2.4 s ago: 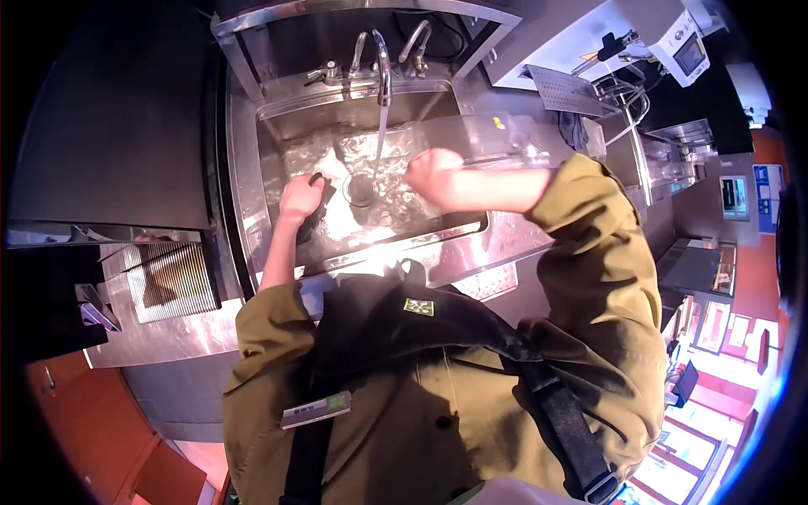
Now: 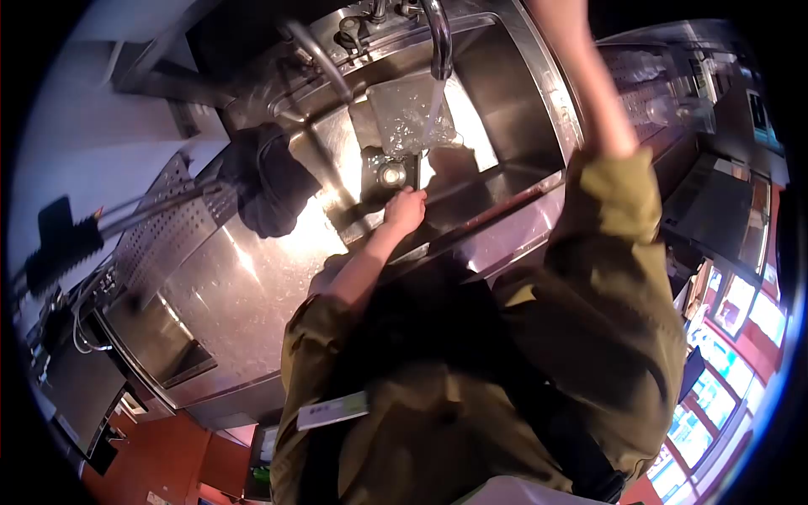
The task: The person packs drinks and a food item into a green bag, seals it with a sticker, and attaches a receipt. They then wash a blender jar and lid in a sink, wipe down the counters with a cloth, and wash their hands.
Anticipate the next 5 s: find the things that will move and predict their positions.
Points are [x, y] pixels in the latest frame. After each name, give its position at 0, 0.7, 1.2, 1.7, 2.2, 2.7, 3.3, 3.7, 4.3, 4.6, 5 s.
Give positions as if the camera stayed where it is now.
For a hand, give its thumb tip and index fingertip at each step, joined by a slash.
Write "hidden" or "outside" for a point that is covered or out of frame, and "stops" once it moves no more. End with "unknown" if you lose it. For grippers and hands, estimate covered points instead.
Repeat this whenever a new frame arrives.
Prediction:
clear blender jar: [410, 116] [399, 105] [439, 129] [439, 145] [389, 132] [454, 142] [415, 129] [398, 124] [415, 150] [452, 154] [529, 170]
black blender lid: hidden [384, 175] [374, 162] [372, 143] [355, 174] [335, 172] [357, 185] [341, 170] [362, 167] [379, 171] [398, 153]

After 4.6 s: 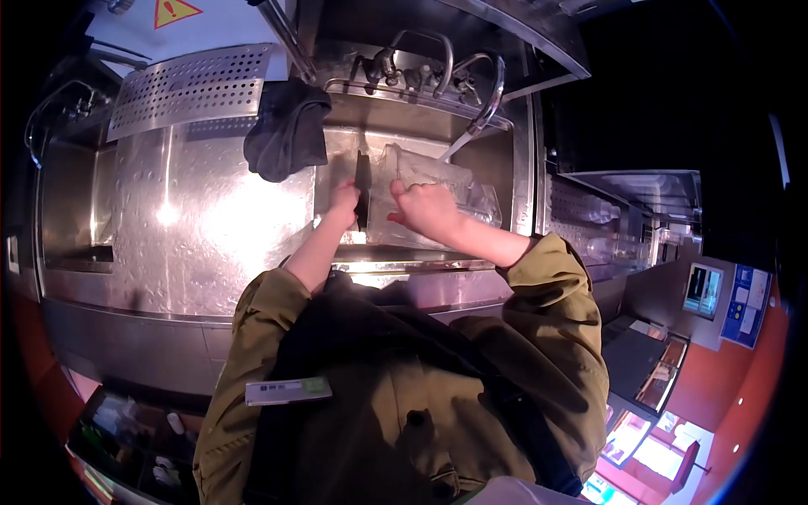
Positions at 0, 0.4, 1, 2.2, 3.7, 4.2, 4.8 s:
clear blender jar: [439, 196] [493, 233] [541, 261] hidden hidden hidden hidden
black blender lid: [362, 189] [391, 181] [567, 248] hidden hidden hidden hidden
round metal sink strainer: hidden hidden hidden [422, 201] [384, 190] [397, 188] [417, 185]
left hand: [356, 191]/[356, 178] [382, 178]/[382, 171] [517, 235]/[531, 215] [276, 207]/[274, 190] [222, 201]/[223, 193] [238, 198]/[242, 191] [265, 256]/[268, 240]
right hand: [392, 219]/[404, 192] [468, 219]/[481, 197] [583, 263]/[595, 238] [611, 82]/[614, 76] [387, 205]/[387, 199] [388, 205]/[387, 198] [422, 202]/[422, 197]

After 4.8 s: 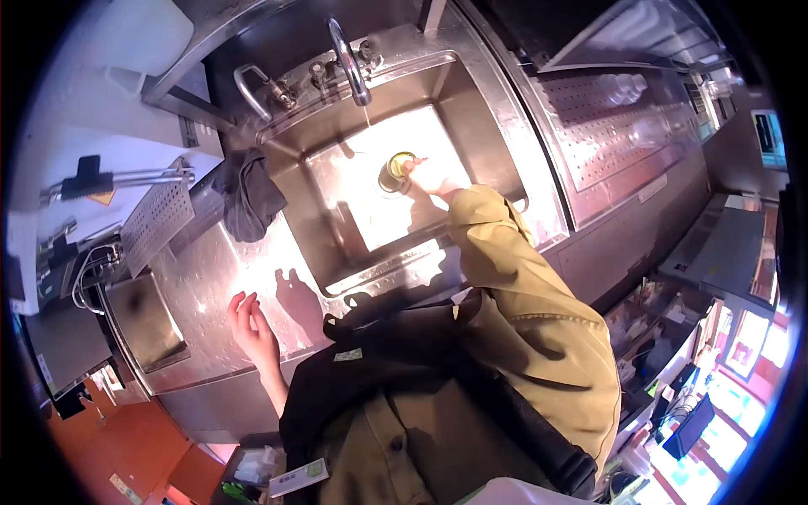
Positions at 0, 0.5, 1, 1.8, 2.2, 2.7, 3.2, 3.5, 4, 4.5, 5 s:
round metal sink strainer: [401, 165] [415, 189] [445, 243] [661, 235] [616, 206] hidden hidden hidden [628, 205] [401, 180] [390, 180]
steel trash bin door: hidden hidden hidden [589, 185] [570, 183] [582, 187] [588, 186] [594, 188] hidden hidden hidden
left hand: [254, 308]/[252, 296] [304, 370]/[292, 357] [371, 434]/[361, 426] [555, 197]/[564, 194] [537, 195]/[546, 189] [550, 206]/[557, 200] [564, 207]/[570, 200] [572, 202]/[578, 194] [610, 228]/[610, 231] [405, 287]/[404, 276] [325, 209]/[335, 201]
right hand: [415, 179]/[414, 174] [428, 207]/[428, 201] [466, 270]/[464, 265] [660, 256]/[662, 255] [625, 225]/[626, 224] [576, 161]/[574, 156] [570, 167]/[567, 164] [591, 205]/[591, 204] [646, 229]/[644, 223] [442, 190]/[439, 182] [390, 108]/[399, 92]

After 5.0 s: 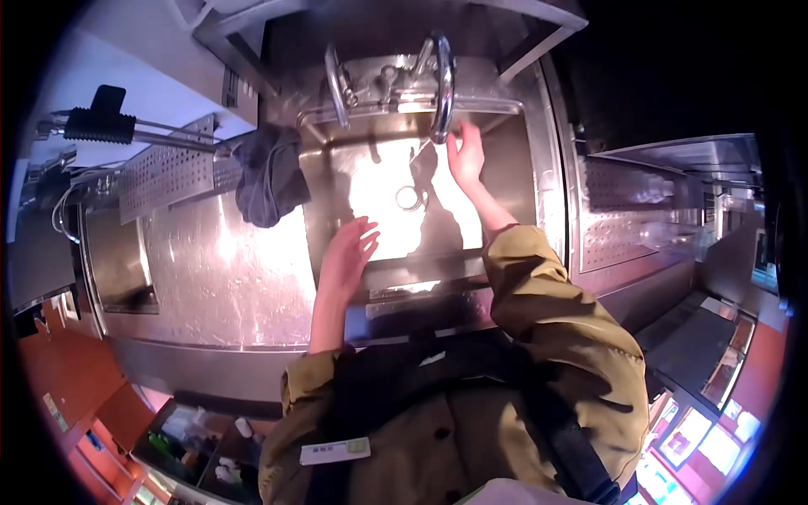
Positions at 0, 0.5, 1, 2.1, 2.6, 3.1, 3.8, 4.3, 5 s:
dark gray cloth: [269, 174] [269, 174] [269, 174] [270, 165] [272, 251] [270, 318] [229, 208] [443, 308] [618, 278]
left hand: [355, 227]/[366, 219] [409, 135]/[421, 136] [417, 152]/[420, 151] [284, 177]/[253, 168] [221, 267]/[216, 262] [284, 309]/[249, 307] [236, 216]/[219, 189] [430, 339]/[454, 334] [655, 274]/[663, 242]
right hand: [444, 140]/[458, 126] [435, 133]/[430, 133] [432, 127]/[420, 129] [439, 93]/[449, 78] [461, 198]/[455, 192] [418, 219]/[411, 220] [386, 232]/[386, 226] [488, 340]/[490, 332] [631, 292]/[644, 295]

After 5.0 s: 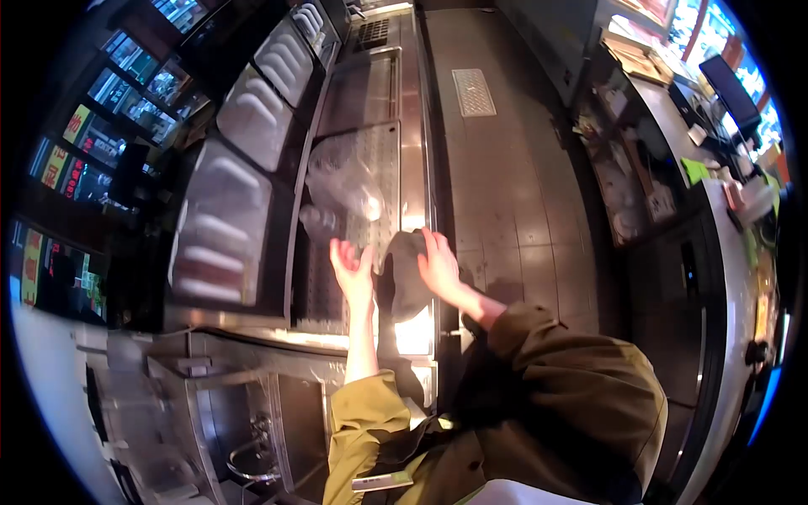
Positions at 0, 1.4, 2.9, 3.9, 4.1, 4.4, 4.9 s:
dark gray cloth: [407, 275] hidden [243, 391] [344, 439] [344, 446] [333, 449] [327, 442]
left hand: [375, 253]/[338, 241] [308, 251]/[265, 273] [332, 481]/[332, 478] [318, 449]/[312, 445] [316, 450]/[312, 446] [326, 468]/[308, 462] [300, 456]/[295, 457]
right hand: [418, 261]/[425, 230] [376, 336]/[361, 317] [230, 393]/[221, 388] [267, 428]/[251, 425] [318, 456]/[300, 452] [311, 457]/[310, 457] [308, 457]/[303, 455]

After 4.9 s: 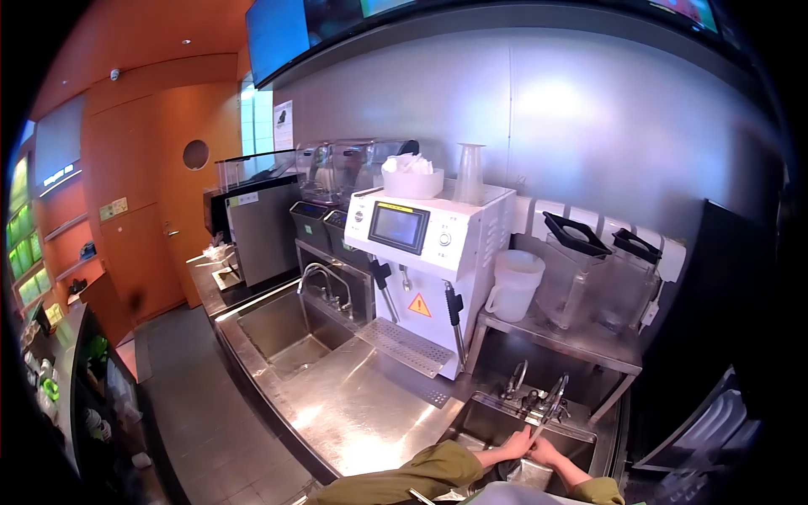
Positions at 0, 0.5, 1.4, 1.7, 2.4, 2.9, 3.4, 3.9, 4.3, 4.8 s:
dark gray cloth: [518, 465] [510, 474] [524, 466] [520, 462] [544, 480] [532, 472] [552, 465] [533, 456] [493, 445] [439, 426]
left hand: [528, 440]/[528, 434] [536, 446]/[529, 450] [560, 417]/[575, 411] [546, 424]/[561, 414] [529, 453]/[535, 468] [528, 459]/[539, 475] [560, 457]/[558, 454] [548, 490]/[551, 485] outside [434, 424]/[423, 421]
right hand: [527, 448]/[527, 444] [530, 460]/[541, 441] [504, 466]/[512, 466] [513, 463]/[524, 463] [526, 492]/[545, 487] [536, 463]/[548, 460] [555, 456]/[550, 457] [530, 461]/[524, 465] [516, 477]/[513, 482] [551, 425]/[568, 419]

